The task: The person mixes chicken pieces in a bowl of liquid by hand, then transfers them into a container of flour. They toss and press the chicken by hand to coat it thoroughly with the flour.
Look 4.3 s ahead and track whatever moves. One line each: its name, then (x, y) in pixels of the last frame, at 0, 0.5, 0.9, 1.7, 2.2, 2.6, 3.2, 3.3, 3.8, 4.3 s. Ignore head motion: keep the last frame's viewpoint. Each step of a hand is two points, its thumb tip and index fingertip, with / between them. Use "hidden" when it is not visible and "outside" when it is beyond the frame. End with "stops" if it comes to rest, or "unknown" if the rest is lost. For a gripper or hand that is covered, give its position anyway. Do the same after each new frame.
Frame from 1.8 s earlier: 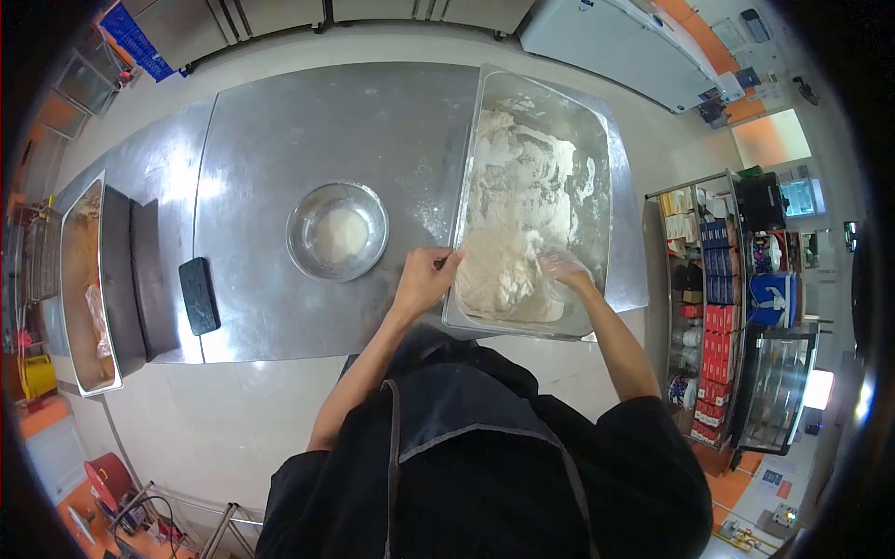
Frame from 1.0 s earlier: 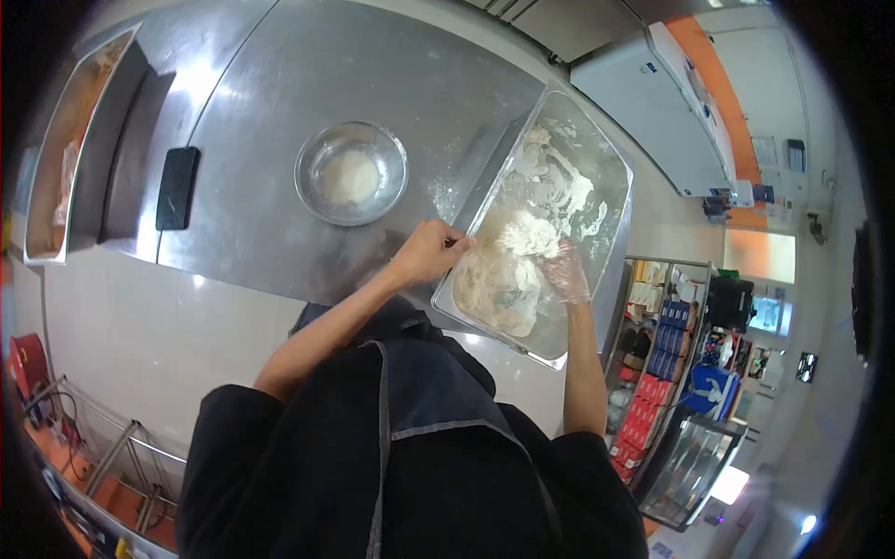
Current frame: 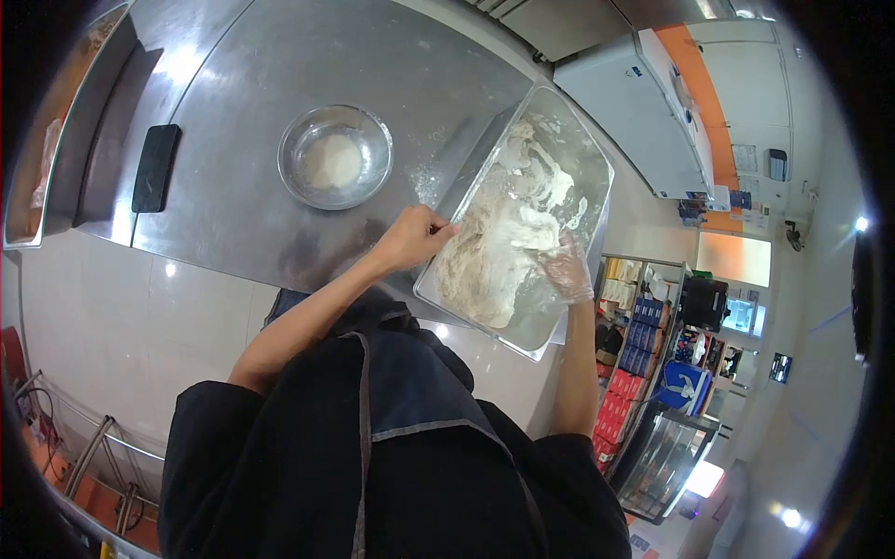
right hand: (537, 247)/(545, 224) (535, 251)/(539, 250) (523, 240)/(529, 230) (523, 226)/(526, 212) (503, 234)/(505, 219) (492, 249)/(495, 232) (459, 237)/(459, 227) (486, 244)/(490, 230) (536, 247)/(552, 222) (544, 255)/(557, 229)

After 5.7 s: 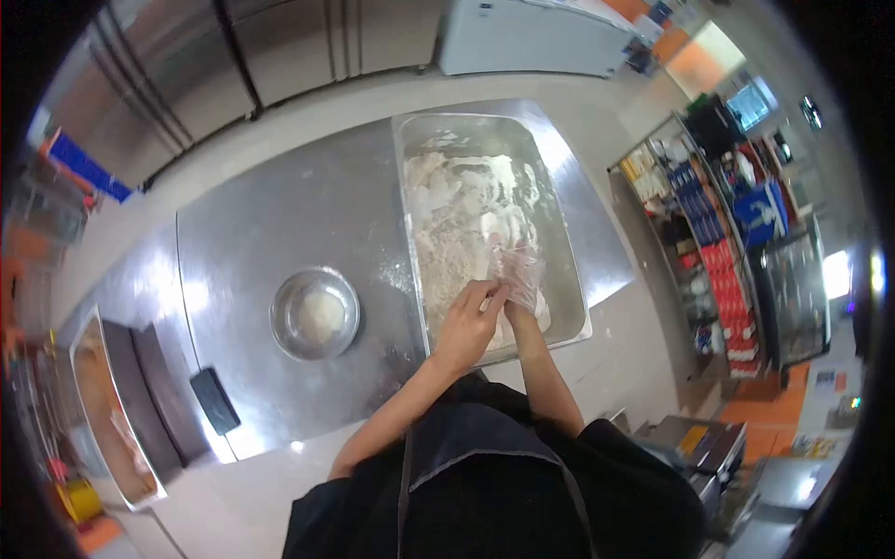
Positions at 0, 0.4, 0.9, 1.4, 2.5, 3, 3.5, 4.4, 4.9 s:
white flour mixture: (464, 245) (464, 245) (464, 245) (474, 264) (479, 260) (485, 265) (488, 265) (484, 266) (491, 258)
left hand: (491, 305)/(502, 286) (529, 327)/(542, 313) (521, 326)/(528, 312) (423, 324)/(415, 305) stops
right hand: (493, 242)/(520, 222) (498, 246)/(515, 233) (496, 251)/(503, 236) (516, 266)/(501, 278) (500, 243)/(497, 229) (512, 250)/(501, 212) (532, 246)/(519, 218) (480, 221)/(480, 197) (458, 308)/(457, 285)

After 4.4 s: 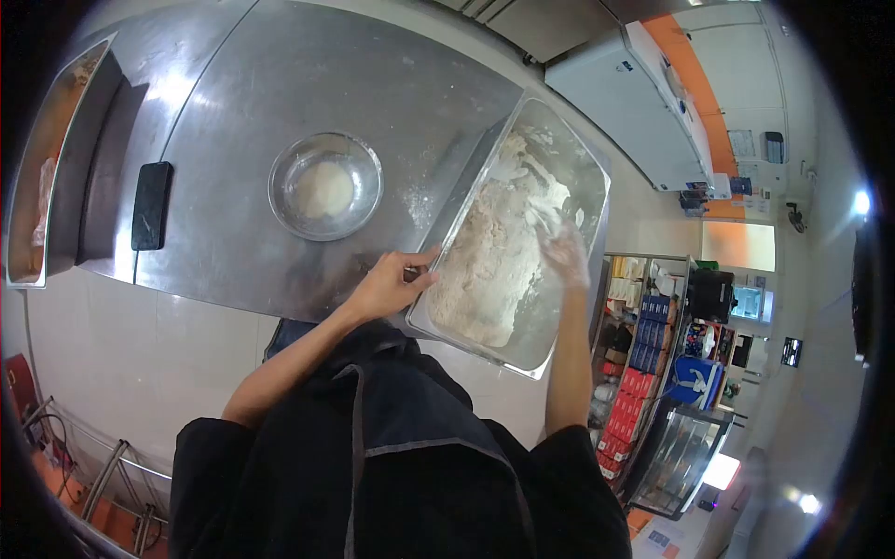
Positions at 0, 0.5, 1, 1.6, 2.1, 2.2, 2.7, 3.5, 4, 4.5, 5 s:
white flour mixture: (495, 257) (498, 254) (496, 265) (493, 270) (493, 268) (492, 269) (494, 266) (490, 258) (493, 250) (485, 235) (504, 249)
right hand: (538, 224)/(550, 205) (452, 276)/(463, 255) (545, 273)/(543, 255) (541, 273)/(555, 249) (541, 276)/(547, 250) (545, 280)/(548, 256) (558, 276)/(569, 254) (520, 219)/(514, 207) (504, 219)/(485, 213) (496, 158)/(497, 145) (492, 257)/(486, 238)

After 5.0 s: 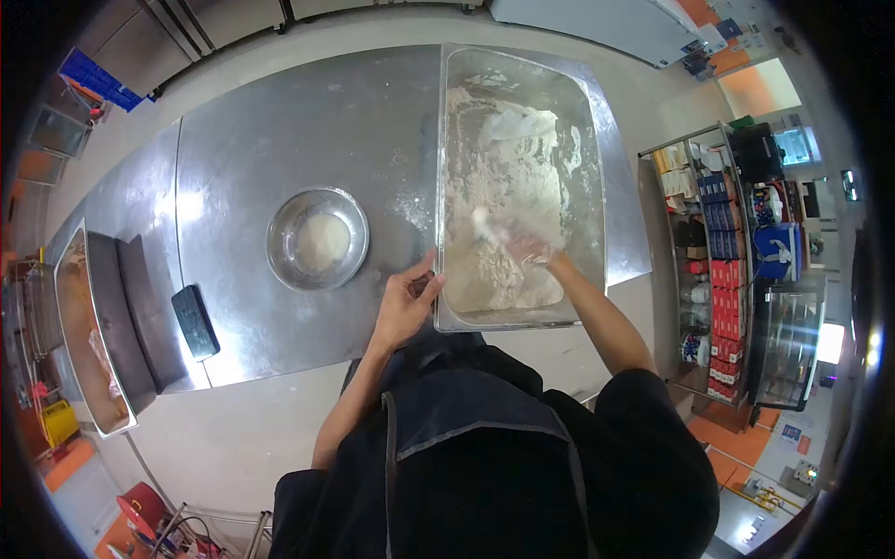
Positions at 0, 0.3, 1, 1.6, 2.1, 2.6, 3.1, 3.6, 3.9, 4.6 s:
white flour mixture: (505, 212) (502, 218) (497, 220) (502, 231) (507, 230) (507, 231) (504, 230) (509, 215) stops
right hand: (498, 225)/(484, 209) (511, 240)/(498, 222) (460, 257)/(456, 244) (520, 225)/(525, 213) (532, 221)/(531, 199) (549, 231)/(542, 216) (515, 208)/(489, 192) (503, 202)/(498, 193) (477, 217)/(469, 210) (490, 243)/(483, 243)

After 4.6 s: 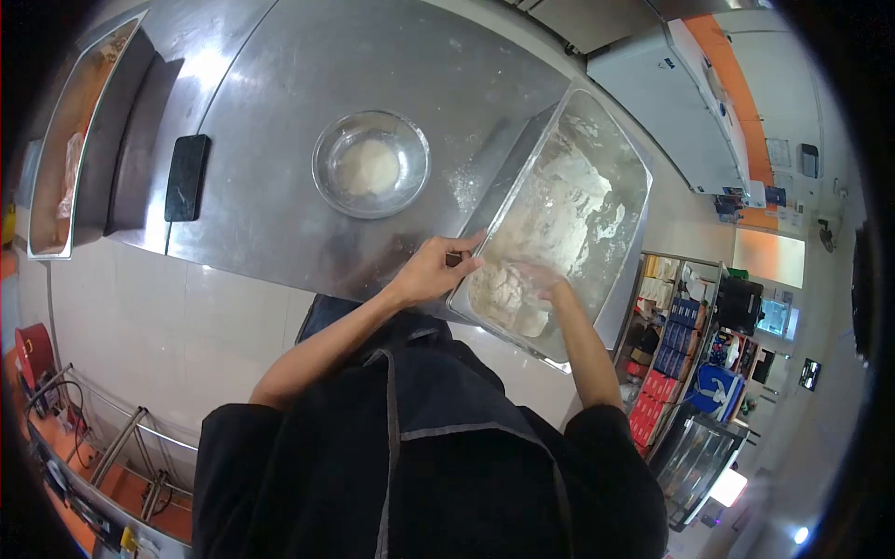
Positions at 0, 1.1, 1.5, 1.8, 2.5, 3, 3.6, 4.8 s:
right hand: (513, 257)/(502, 254) (558, 265)/(555, 255) (495, 245)/(482, 241) (537, 259)/(544, 237) (579, 274)/(592, 240) (578, 277)/(593, 245) (514, 231)/(511, 220) (526, 209)/(527, 194)

